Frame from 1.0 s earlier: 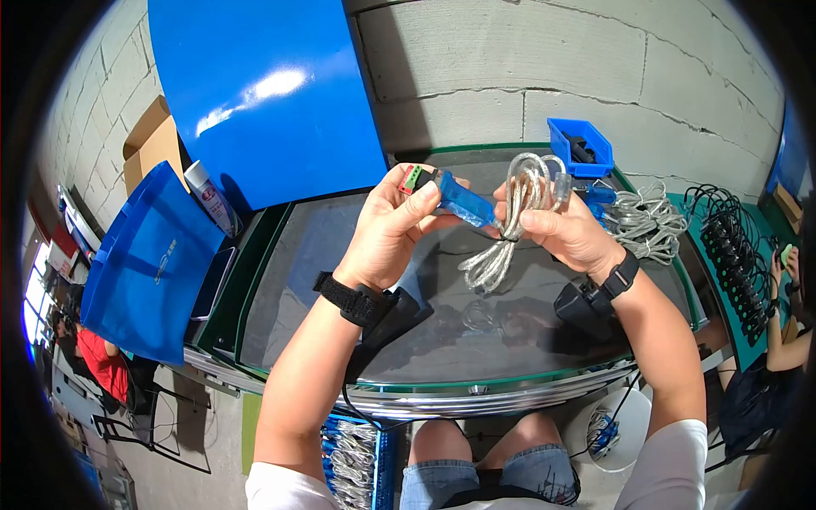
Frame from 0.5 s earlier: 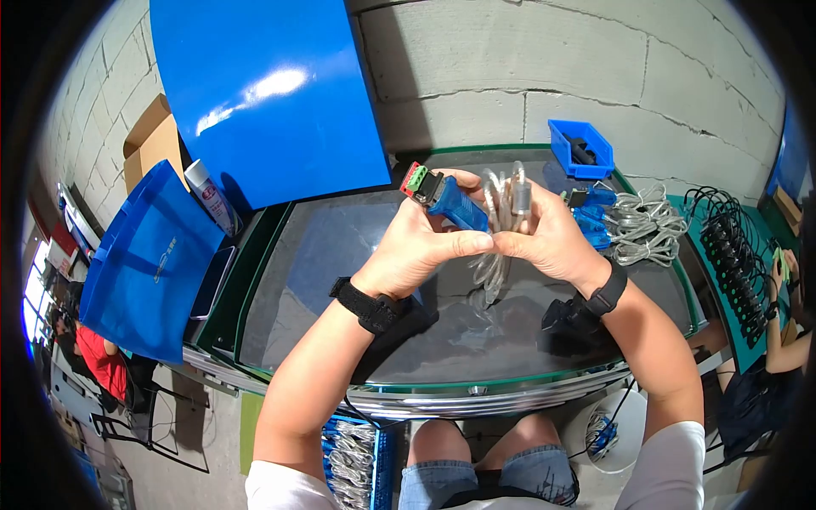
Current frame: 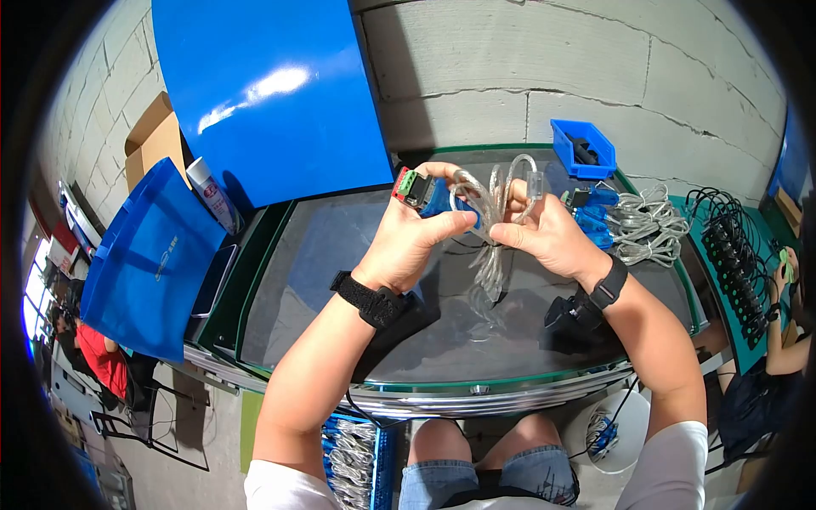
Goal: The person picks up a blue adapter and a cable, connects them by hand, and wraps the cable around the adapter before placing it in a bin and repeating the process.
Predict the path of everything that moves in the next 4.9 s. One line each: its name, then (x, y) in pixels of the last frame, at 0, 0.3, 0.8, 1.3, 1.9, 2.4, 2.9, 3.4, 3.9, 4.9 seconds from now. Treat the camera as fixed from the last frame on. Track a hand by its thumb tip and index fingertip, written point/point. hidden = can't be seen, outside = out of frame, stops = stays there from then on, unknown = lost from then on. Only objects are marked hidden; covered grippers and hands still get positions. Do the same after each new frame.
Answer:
blue adapter with coiled silver cable: (485, 222) (486, 223) (485, 223) (483, 223) (483, 225) (482, 227) (485, 223) (498, 216) (472, 203) (446, 192)
left hand: (479, 214)/(460, 177) (480, 207)/(456, 185) (482, 227)/(467, 191) (478, 218)/(468, 172) (479, 210)/(482, 175) (474, 224)/(480, 187) (483, 220)/(476, 168) (499, 227)/(487, 185) (490, 234)/(487, 205) (475, 210)/(466, 203)
right hand: (491, 230)/(486, 208) (486, 238)/(486, 209) (490, 239)/(480, 209) (499, 220)/(489, 163) (495, 239)/(493, 181) (502, 232)/(495, 192) (504, 221)/(497, 186) (521, 183)/(521, 154) (508, 203)/(501, 172) (494, 236)/(479, 222)

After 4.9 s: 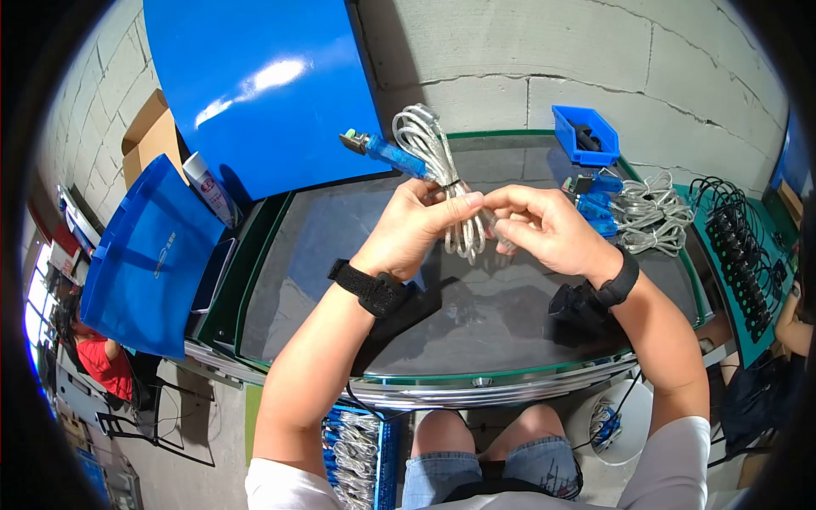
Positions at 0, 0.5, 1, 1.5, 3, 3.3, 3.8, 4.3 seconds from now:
blue adapter with coiled silver cable: (445, 178) (420, 174) (412, 180) stops
left hand: (475, 196)/(466, 189) (464, 196)/(448, 181) (454, 188)/(435, 173) (454, 189)/(437, 174) (455, 185)/(442, 172) (457, 188)/(451, 177) (452, 183)/(445, 187) (435, 186)/(436, 181)
right hand: (496, 223)/(480, 209) (494, 225)/(483, 205) (495, 232)/(492, 228) (503, 222)/(495, 231) (501, 218)/(491, 232) (499, 223)/(499, 223) (495, 233)/(495, 232) (503, 213)/(498, 219)

